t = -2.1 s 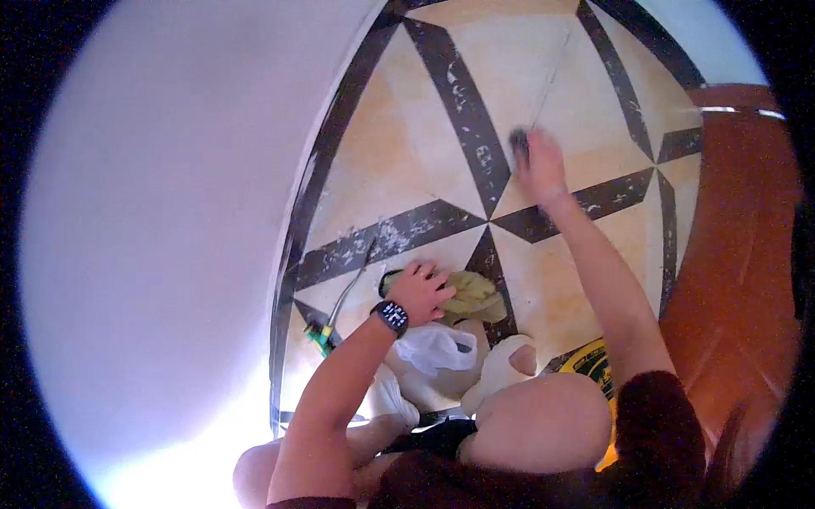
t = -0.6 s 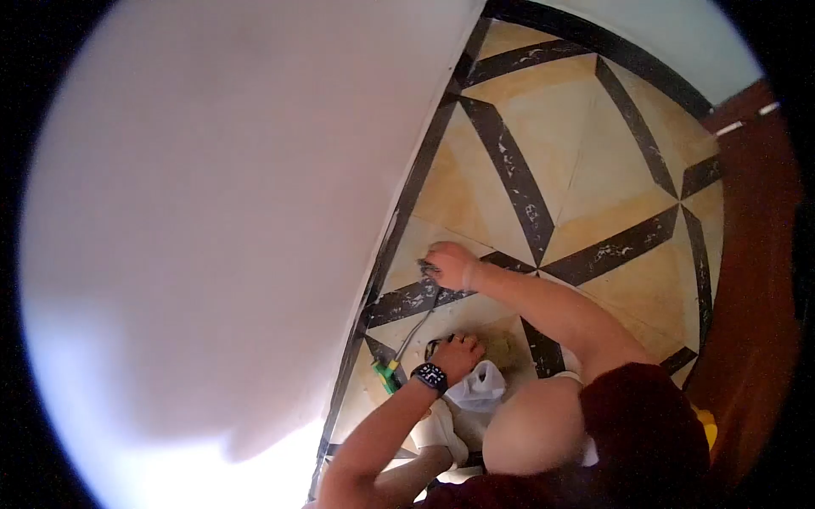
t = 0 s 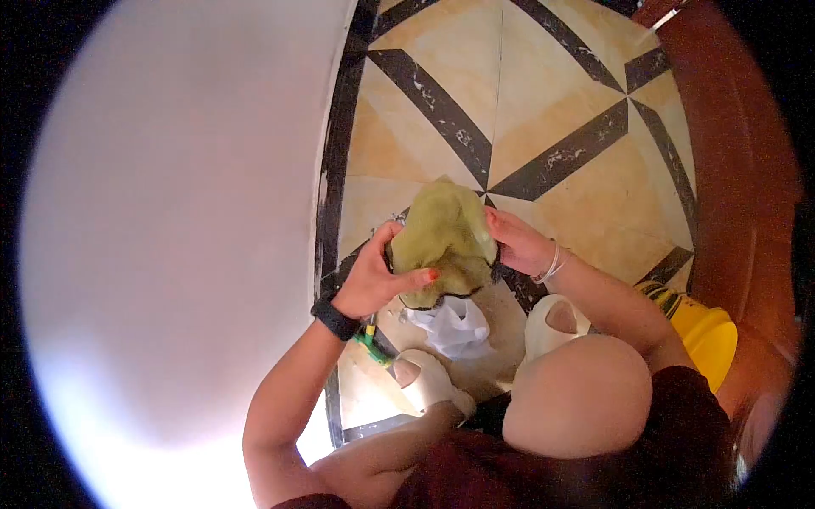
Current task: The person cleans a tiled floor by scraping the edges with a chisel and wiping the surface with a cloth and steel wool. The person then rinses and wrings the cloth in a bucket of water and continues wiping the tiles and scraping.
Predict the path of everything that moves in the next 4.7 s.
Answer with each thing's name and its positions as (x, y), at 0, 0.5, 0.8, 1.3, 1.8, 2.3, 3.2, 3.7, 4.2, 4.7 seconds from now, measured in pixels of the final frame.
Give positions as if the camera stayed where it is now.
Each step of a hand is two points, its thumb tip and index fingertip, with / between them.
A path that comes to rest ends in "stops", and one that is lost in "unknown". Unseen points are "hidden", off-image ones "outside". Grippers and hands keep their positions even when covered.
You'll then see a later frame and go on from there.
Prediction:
green cloth with black trim: (443, 242) (432, 234) (536, 194) (639, 147) (495, 124) (451, 209) (358, 231) (362, 35) (316, 219) (354, 194)
steel wool scrubber: (465, 248) (502, 273) stops
left hand: (431, 270)/(418, 240) (406, 221)/(426, 212) (496, 261)/(490, 230) (426, 308)/(423, 281) (396, 331)/(385, 297) (372, 370)/(352, 352) (275, 398)/(253, 387) (274, 403)/(253, 393) (290, 391)/(278, 378) (373, 324)/(368, 309)
right hand: (482, 218)/(455, 211) (459, 230)/(463, 183) (537, 182)/(541, 162) (631, 165)/(643, 146) (509, 135)/(497, 112) (465, 213)/(455, 203) (367, 243)/(356, 231) (350, 26)/(360, 20) (332, 213)/(323, 192) (375, 207)/(355, 191)

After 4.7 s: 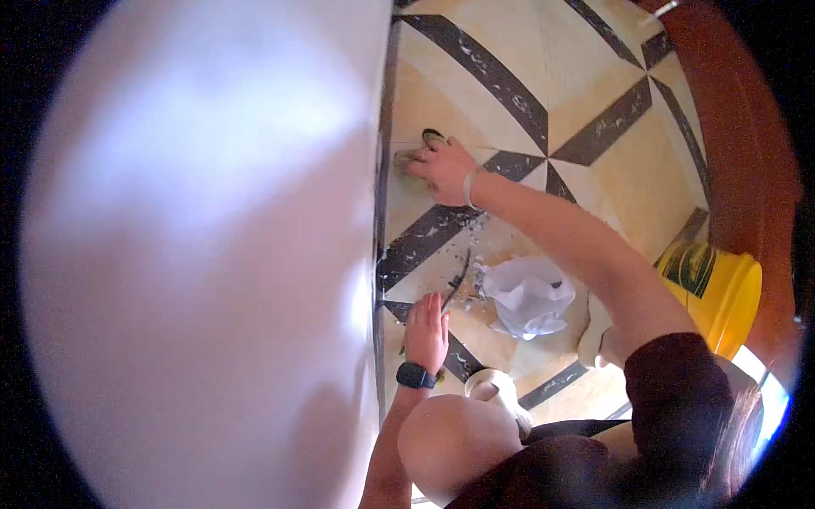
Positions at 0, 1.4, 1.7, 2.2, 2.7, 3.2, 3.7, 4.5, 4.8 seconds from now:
green cloth with black trim: (418, 157) (494, 275) stops
scraper with green and yellow handle: (446, 305) (466, 283) (444, 241) (432, 225) (439, 208) (449, 292) (444, 276) (453, 261) (452, 284)
left hand: (445, 316)/(437, 298) (480, 297)/(468, 281) (450, 273)/(443, 258) (442, 232)/(434, 246) (448, 210)/(444, 223) (459, 304)/(459, 309) (455, 284)/(452, 287) (465, 275)/(464, 278) (465, 291)/(459, 295)
right hand: (437, 174)/(410, 156) (476, 226)/(453, 242) (435, 171)/(431, 194) (410, 146)/(411, 174) (412, 129)/(414, 156) (416, 222)/(422, 253) (414, 200)/(417, 232) (418, 190)/(426, 223) (417, 208)/(423, 242)

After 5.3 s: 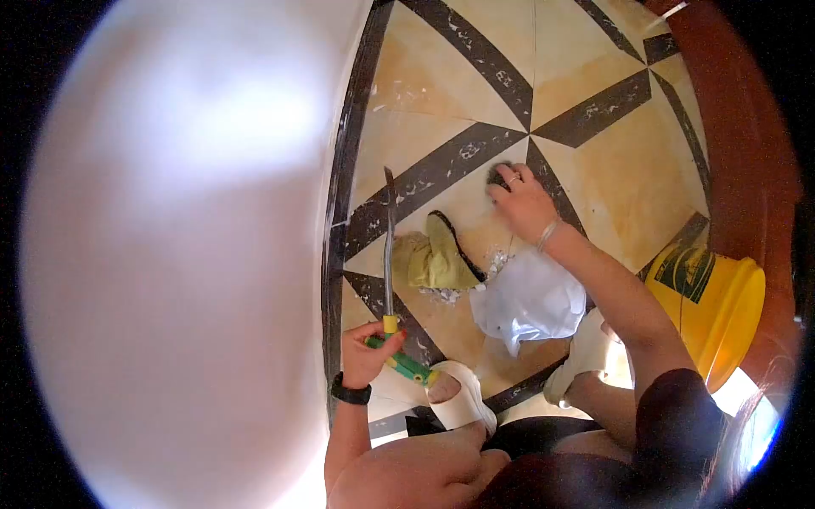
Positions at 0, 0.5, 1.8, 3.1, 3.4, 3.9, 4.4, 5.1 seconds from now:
green cloth with black trim: (433, 260) (409, 259) (402, 27) (386, 151) (369, 78) (366, 155) (393, 216) (393, 216)
steel wool scrubber: (502, 178) (555, 211) (555, 211) (555, 211) (555, 211) (555, 211) (555, 211) (516, 161)
scraper with green and yellow handle: (390, 303) (377, 309) (383, 277) (403, 291) (400, 296) (403, 296) (384, 323) (394, 292)
left hand: (402, 336)/(398, 331) (390, 339)/(386, 334) (390, 333)/(380, 318) (397, 350)/(387, 333) (396, 351)/(387, 334) (397, 348)/(386, 331) (381, 356)/(372, 342) (410, 315)/(377, 285)
right hand: (501, 206)/(499, 189) (427, 280)/(420, 242) (395, 47)/(407, 28) (389, 147)/(382, 137) (360, 76)/(369, 71) (354, 126)/(362, 122) (451, 192)/(450, 188) (506, 158)/(515, 144)

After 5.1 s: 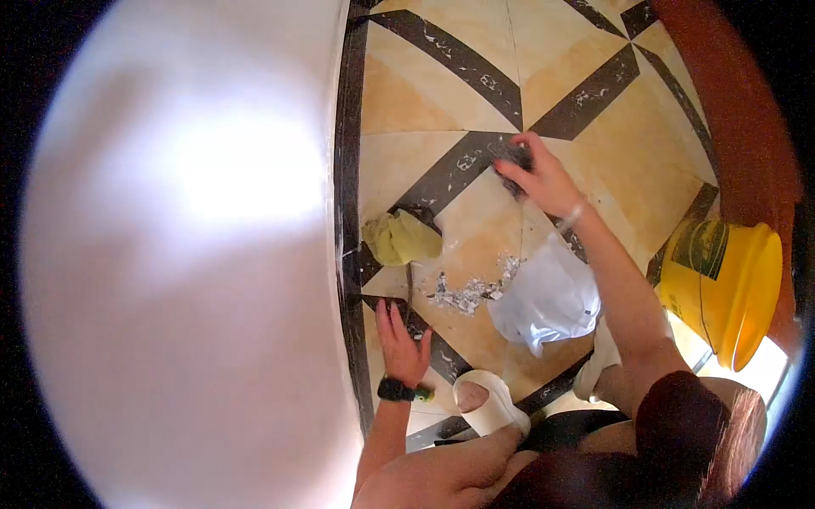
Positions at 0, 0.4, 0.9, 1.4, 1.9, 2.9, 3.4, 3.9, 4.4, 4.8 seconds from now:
green cloth with black trim: (402, 237) (402, 237) (402, 237) (402, 237) (402, 237) (402, 237) (402, 237) (402, 237) (506, 48) (385, 56)
steel wool scrubber: (513, 165) (361, 54) (339, 129) (350, 134) (360, 87) (346, 265) (355, 280) (573, 258) stops
left hand: (430, 331)/(395, 307) (446, 309)/(400, 270) (443, 314)/(402, 282) (443, 312)/(401, 274) (440, 308)/(403, 271) (437, 334)/(432, 311) (435, 336)/(429, 312) (438, 352)/(424, 337) (425, 385)/(400, 371) (406, 382)/(384, 371)
right hand: (500, 167)/(508, 151) (358, 52)/(366, 46) (347, 119)/(348, 110) (352, 143)/(352, 135) (355, 89)/(359, 84) (351, 267)/(350, 253) (368, 283)/(365, 268) (444, 289)/(420, 263) (497, 49)/(498, 24) (384, 66)/(373, 43)

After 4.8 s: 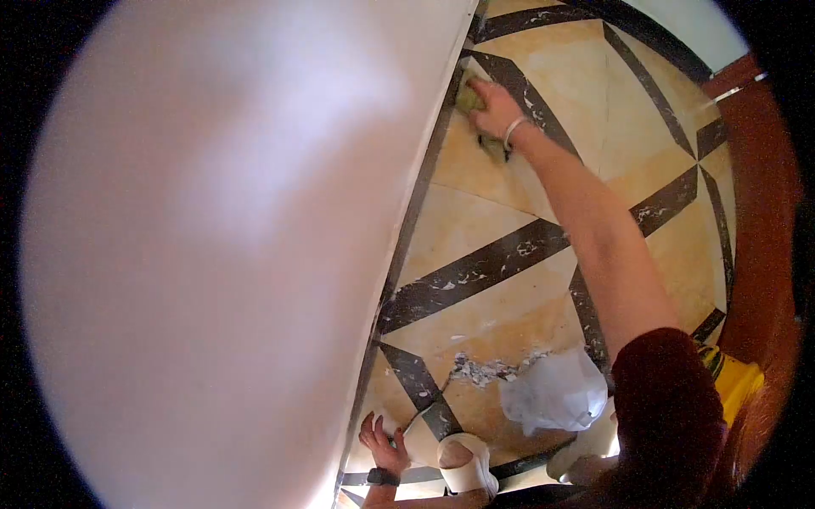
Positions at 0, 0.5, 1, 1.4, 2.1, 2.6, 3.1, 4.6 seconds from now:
green cloth with black trim: (474, 102) (474, 300) (472, 255) (661, 390) hidden hidden (720, 438) (703, 397)
left hand: (399, 431)/(382, 418) (441, 410)/(430, 394) (478, 383)/(467, 367) (633, 455)/(647, 450) (679, 470)/(685, 449) (705, 434)/(716, 417) (741, 428)/(746, 413) (694, 415)/(696, 403)
right hand: (476, 116)/(471, 85) (493, 301)/(480, 280) (491, 265)/(482, 243) (681, 421)/(682, 384) (687, 398)/(689, 384) (667, 397)/(669, 381) (737, 452)/(741, 441) (711, 403)/(712, 388)

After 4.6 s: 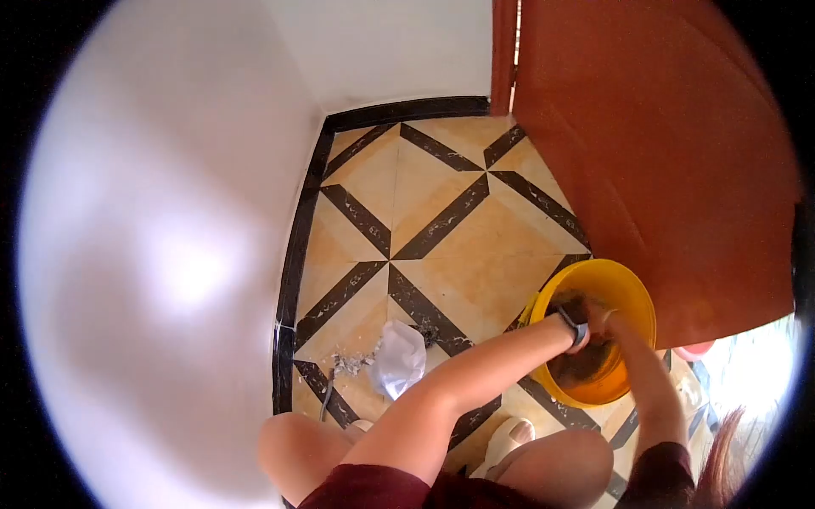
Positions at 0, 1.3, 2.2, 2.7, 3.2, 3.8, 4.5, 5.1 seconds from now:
green cloth with black trim: (579, 324) (586, 345) (643, 337) (622, 327) (623, 313) (635, 319) (460, 268) (322, 229)
left hand: (570, 341)/(573, 332) (582, 340)/(588, 323) (642, 330)/(636, 314) (619, 284)/(635, 292) (629, 311)/(620, 309) (647, 306)/(646, 298) (637, 339)/(636, 316) (291, 221)/(309, 217)
right hand: (581, 320)/(579, 310) (582, 343)/(575, 328) (657, 324)/(640, 311) (612, 327)/(624, 324) (630, 308)/(619, 301) (626, 348)/(635, 329) (657, 329)/(645, 321) (351, 227)/(370, 237)

